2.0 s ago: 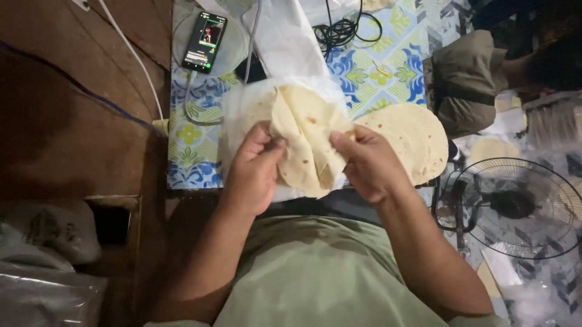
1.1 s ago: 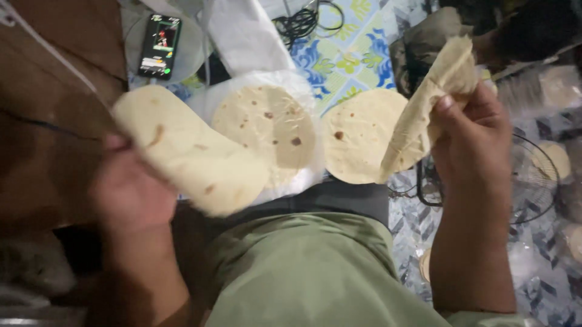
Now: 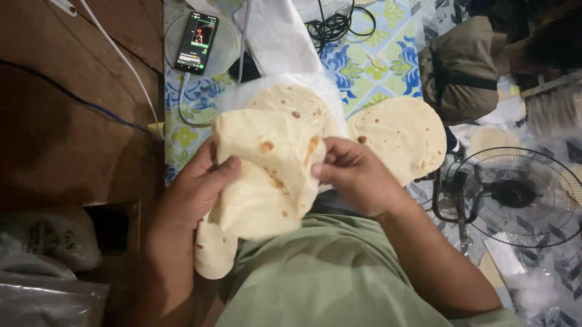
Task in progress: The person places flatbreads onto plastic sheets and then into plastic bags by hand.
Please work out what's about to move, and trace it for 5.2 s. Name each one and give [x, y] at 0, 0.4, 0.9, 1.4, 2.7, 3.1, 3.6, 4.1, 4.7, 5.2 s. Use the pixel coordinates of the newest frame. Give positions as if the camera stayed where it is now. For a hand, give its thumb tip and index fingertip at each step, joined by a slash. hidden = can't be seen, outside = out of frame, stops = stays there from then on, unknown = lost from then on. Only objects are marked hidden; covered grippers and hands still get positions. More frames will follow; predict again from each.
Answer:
flatbread with orange marks: [268, 173] [273, 165] [277, 152] [284, 132] [289, 133] stops
flatbread with long brown spot: [215, 247] [217, 243] [210, 225] [215, 209] [389, 124] [359, 111] stops
translucent plastic sheet: hidden hidden hidden hidden hidden [284, 34] [313, 12] [326, 87] [327, 111] [346, 100]
translucent plastic sheet: hidden hidden hidden hidden hidden hidden [313, 13] [321, 88] [301, 114] [230, 188]
left hand: [239, 162]/[242, 129] [242, 160]/[244, 132] [240, 143]/[242, 127] [243, 133]/[235, 130] [383, 125]/[388, 116] [319, 145]/[305, 110] [307, 146]/[301, 111] [327, 87]/[327, 77] [301, 73]/[290, 78] [230, 130]/[241, 102]
right hand: [315, 171]/[306, 157] [312, 167]/[295, 143] [324, 140]/[321, 133] [327, 132]/[321, 118] [323, 48]/[332, 45] [302, 70]/[305, 54] outside [339, 78]/[347, 75] [377, 74]/[368, 78] [405, 67]/[385, 69]

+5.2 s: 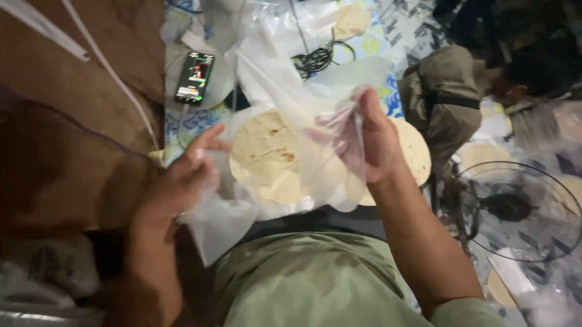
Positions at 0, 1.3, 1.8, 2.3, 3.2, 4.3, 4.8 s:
flatbread with long brown spot: [339, 135] [339, 135] [334, 135] [341, 128] [387, 146] [422, 163] [328, 185]
plain pale flatbread: hidden hidden hidden hidden [387, 144] [423, 164] [332, 180]
translucent plastic sheet: [323, 127] [261, 162] [268, 156] stops
translucent plastic sheet: [218, 218] [214, 254] [185, 226] [183, 216] [184, 208] [260, 212] [310, 270]
left hand: [215, 162]/[225, 133] [226, 180]/[226, 190] [273, 187]/[258, 146] [268, 163]/[250, 135] [277, 203]/[266, 148] [280, 169]/[276, 159] [308, 180]/[340, 170]
right hand: [375, 94]/[357, 97] [318, 146]/[303, 130] [324, 139]/[320, 118] [344, 164]/[341, 155] [429, 112]/[421, 114] [450, 159]/[447, 159] [327, 223]/[330, 206]

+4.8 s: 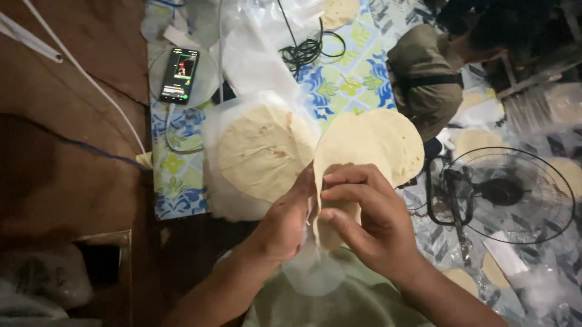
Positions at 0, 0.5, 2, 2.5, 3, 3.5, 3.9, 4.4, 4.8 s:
flatbread with long brown spot: [324, 177] [319, 166] [363, 174] [369, 174] [382, 162] [366, 168] [362, 169] [368, 170] [376, 161]
plain pale flatbread: [329, 173] [323, 166] [366, 175] [372, 175] [383, 162] [368, 168] [369, 170] [378, 174] [385, 161]
translucent plastic sheet: [311, 263] [310, 255] [325, 243] [332, 240] [324, 243] [332, 238] [325, 234] [330, 222] [329, 224]
left hand: [305, 174]/[337, 163] [306, 167]/[340, 167] [343, 190]/[364, 154] [345, 201]/[373, 160] [370, 184]/[361, 171] [377, 187]/[369, 182] [367, 173]/[366, 176] [368, 169]/[368, 164] [369, 157]/[368, 162]
right hand: [325, 216]/[328, 198] [318, 220]/[325, 203] [377, 176]/[373, 185] [377, 184]/[379, 182] [374, 190]/[372, 188] [377, 192]/[377, 191] [386, 184]/[384, 181] [383, 174]/[382, 176] [384, 171]/[386, 158]

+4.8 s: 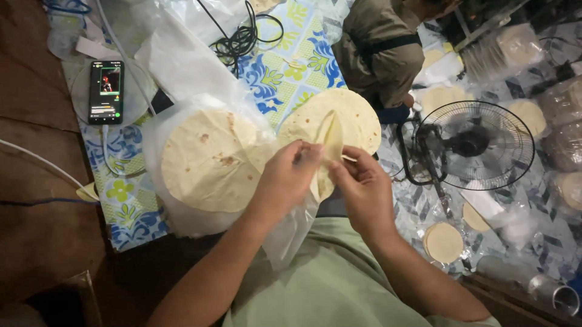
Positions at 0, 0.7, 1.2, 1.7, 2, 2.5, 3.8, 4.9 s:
flatbread with long brown spot: [321, 159] [299, 150] [287, 159] [274, 170] [274, 170] [274, 170] [300, 151] [200, 170]
plain pale flatbread: [333, 154] [463, 152] [224, 164] [200, 178] [169, 190] [169, 190] [169, 190] hidden
translucent plastic sheet: [291, 232] [265, 201] [177, 254] [177, 260] [198, 247] [215, 206] [213, 180] [212, 183]
left hand: [317, 154]/[318, 157] [269, 120]/[264, 122] [123, 187]/[165, 184] [167, 203]/[153, 191] [127, 205]/[123, 169] [199, 220]/[147, 178] [163, 203]/[148, 178] [146, 183]/[161, 173]
right hand: [334, 164]/[335, 149] [495, 149]/[501, 148] [276, 134]/[280, 118] [234, 162]/[241, 141] [212, 242]/[184, 194] [229, 202]/[226, 196] [273, 130]/[272, 114] [229, 160]/[226, 136]

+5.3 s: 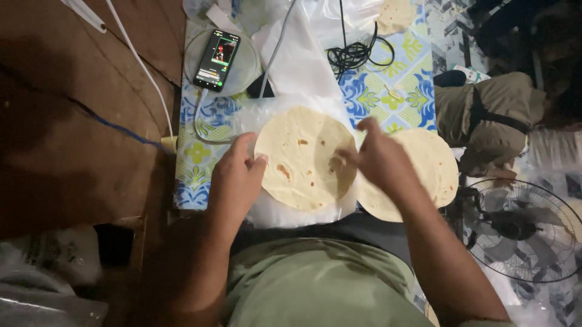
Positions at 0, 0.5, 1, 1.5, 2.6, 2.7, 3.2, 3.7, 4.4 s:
translucent plastic sheet: hidden [307, 59] [370, 75] [308, 137] [297, 156] stops
translucent plastic sheet: hidden hidden [370, 75] [327, 138] hidden hidden [466, 253] [406, 244] [410, 236]
left hand: [265, 159]/[252, 138] [361, 321]/outside [294, 134]/[306, 117] [294, 154]/[290, 136] [246, 179]/[253, 179] [240, 177]/[246, 181] [246, 160]/[237, 144] [328, 161]/[329, 134] [325, 164]/[321, 145]
right hand: [342, 151]/[361, 129] [330, 69]/[340, 66] [416, 86]/[393, 75] [365, 127]/[355, 119] [289, 195]/[286, 157] [298, 187]/[293, 154] [444, 200]/[454, 195] [402, 198]/[404, 195] [415, 180]/[417, 179]

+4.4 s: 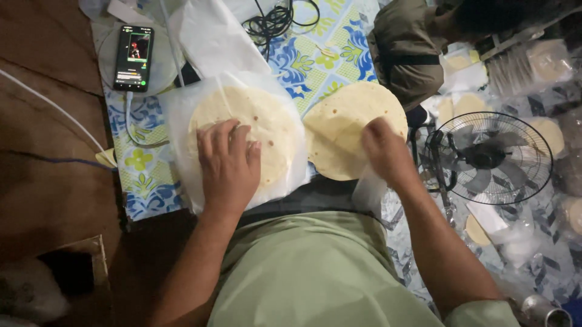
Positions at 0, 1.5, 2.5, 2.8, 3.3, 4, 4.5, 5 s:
flatbread with dark round spot: [344, 138] [246, 134] [245, 139] stops
translucent plastic sheet: [370, 193] [311, 169] [269, 154] [251, 156] [235, 138] [242, 145] stops
left hand: [258, 146]/[247, 128] [202, 155]/[188, 138] [255, 177]/[236, 163] [173, 149]/[170, 141] [176, 119]/[149, 115] [183, 133]/[183, 119] [271, 146]/[259, 114] [271, 149]/[259, 114]
right hand: [361, 138]/[363, 136] [278, 115]/[286, 99] [301, 113]/[292, 113] [310, 116]/[307, 98] [289, 119]/[303, 87] [310, 139]/[305, 134] [330, 168]/[334, 161] [333, 164]/[333, 159]

